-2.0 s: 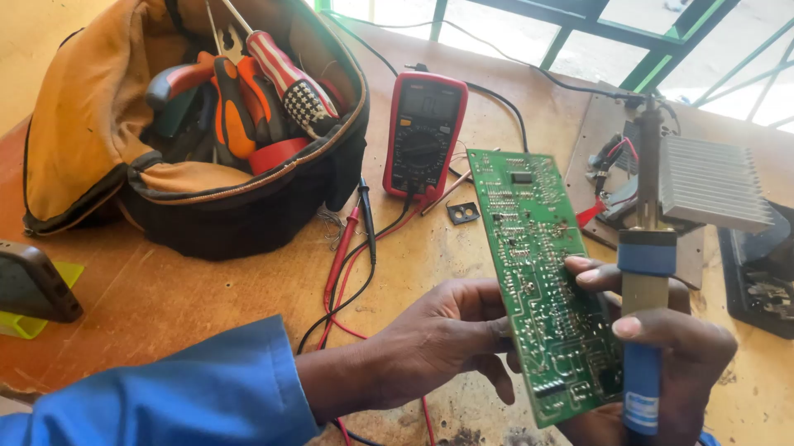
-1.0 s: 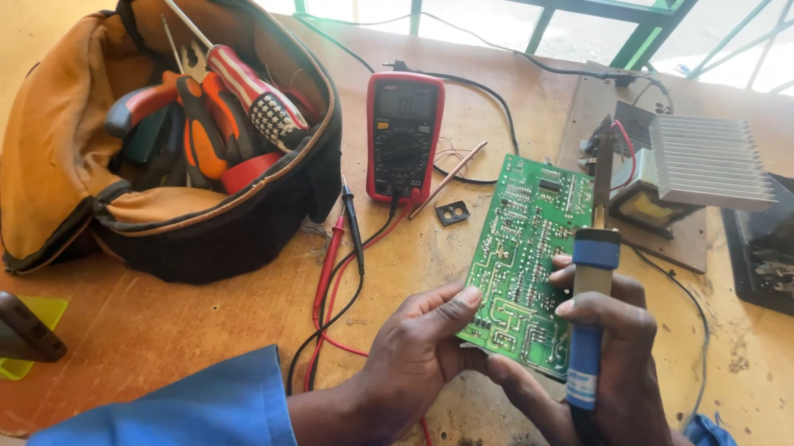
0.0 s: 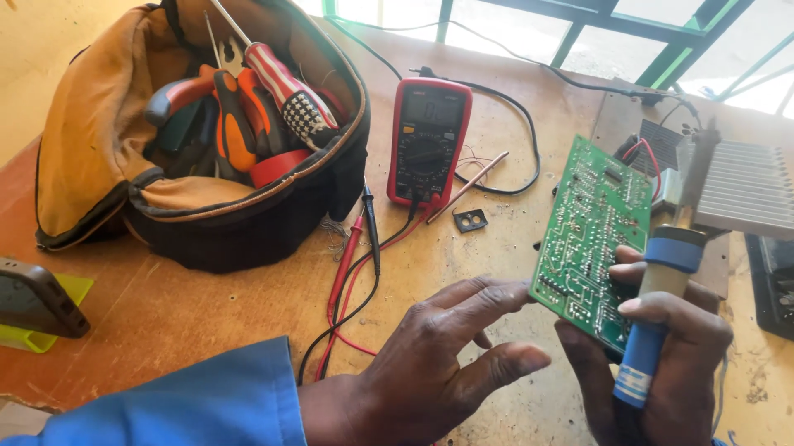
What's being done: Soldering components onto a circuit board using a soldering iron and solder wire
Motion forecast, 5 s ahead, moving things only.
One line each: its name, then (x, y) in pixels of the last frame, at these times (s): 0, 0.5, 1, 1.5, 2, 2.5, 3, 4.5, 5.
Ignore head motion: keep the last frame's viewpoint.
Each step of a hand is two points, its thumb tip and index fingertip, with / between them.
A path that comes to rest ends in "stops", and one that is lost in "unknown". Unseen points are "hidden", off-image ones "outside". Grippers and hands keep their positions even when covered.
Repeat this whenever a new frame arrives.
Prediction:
green circuit board: (593, 242) (599, 244) (592, 254) (580, 266) (569, 266) (569, 260) (528, 277) (544, 295) (546, 297)
blue-handled soldering iron: (672, 260) (688, 278) (677, 293) (645, 275) (648, 287) (621, 298) (568, 285) (628, 366) (614, 369)
left hand: (542, 361)/(536, 297) (497, 330)/(533, 316) (515, 316)/(552, 298) (526, 340)/(563, 286) (529, 341)/(573, 284) (532, 330)/(541, 299) (481, 260)/(491, 296) (492, 261)/(456, 292) (492, 268)/(471, 296)
right hand: (570, 329)/(638, 306) (564, 344)/(657, 327) (552, 358)/(634, 360) (608, 356)/(646, 342) (566, 373)/(621, 355) (517, 362)/(571, 356) (517, 382)/(559, 339) (650, 410)/(674, 357) (599, 351)/(643, 398)

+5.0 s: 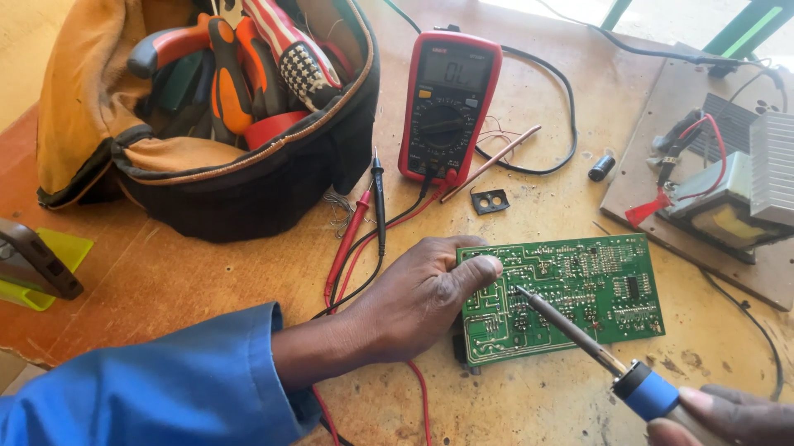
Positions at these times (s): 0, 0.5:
left hand: (499, 259)/(472, 289) (501, 282)/(494, 297)
right hand: (619, 359)/(666, 418) (685, 392)/(678, 409)

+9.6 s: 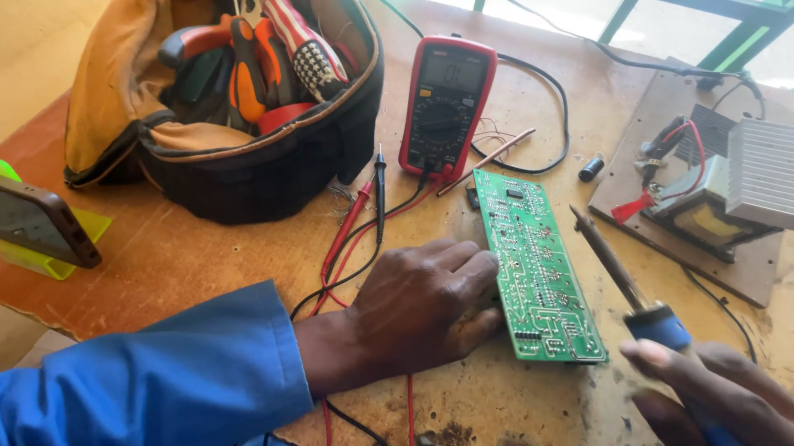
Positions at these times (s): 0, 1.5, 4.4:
green circuit board: (535, 266) (527, 323) (512, 308)
blue-handled soldering iron: (653, 325) (606, 350) hidden
left hand: (497, 316)/(477, 287) (520, 370)/(517, 242) (479, 349)/(518, 236)
right hand: (639, 387)/(641, 343) (567, 444)/(599, 378) unknown

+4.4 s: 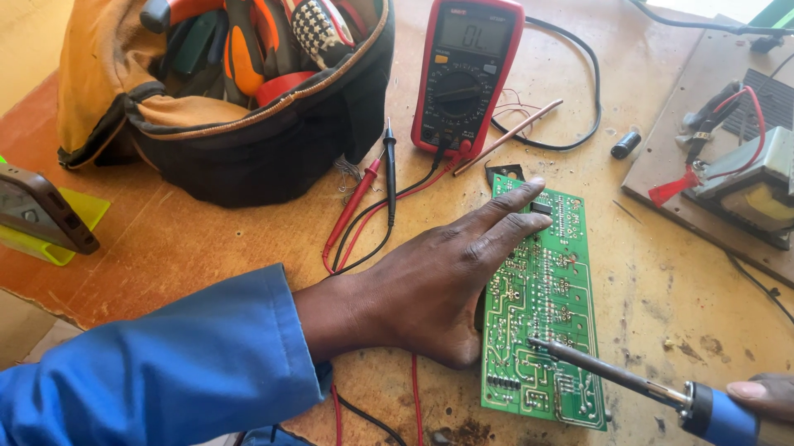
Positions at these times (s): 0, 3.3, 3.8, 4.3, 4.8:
green circuit board: (540, 301) (523, 300) (526, 299) (530, 294) (564, 294)
blue-handled soldering iron: hidden hidden hidden (720, 347) (707, 326)
left hand: (501, 344)/(549, 221) (507, 376)/(541, 223) (510, 368)/(542, 220) (518, 368)/(557, 200) (558, 355)/(564, 177)

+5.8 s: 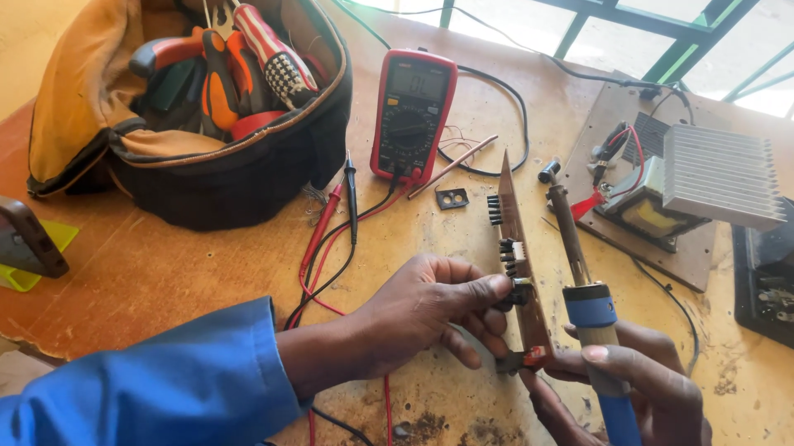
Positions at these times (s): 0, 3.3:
green circuit board: (519, 270) (482, 258)
blue-handled soldering iron: (591, 307) (570, 378)
left hand: (508, 282)/(507, 308) (457, 286)/(483, 290)
right hand: (526, 381)/(604, 350) (596, 407)/(596, 389)

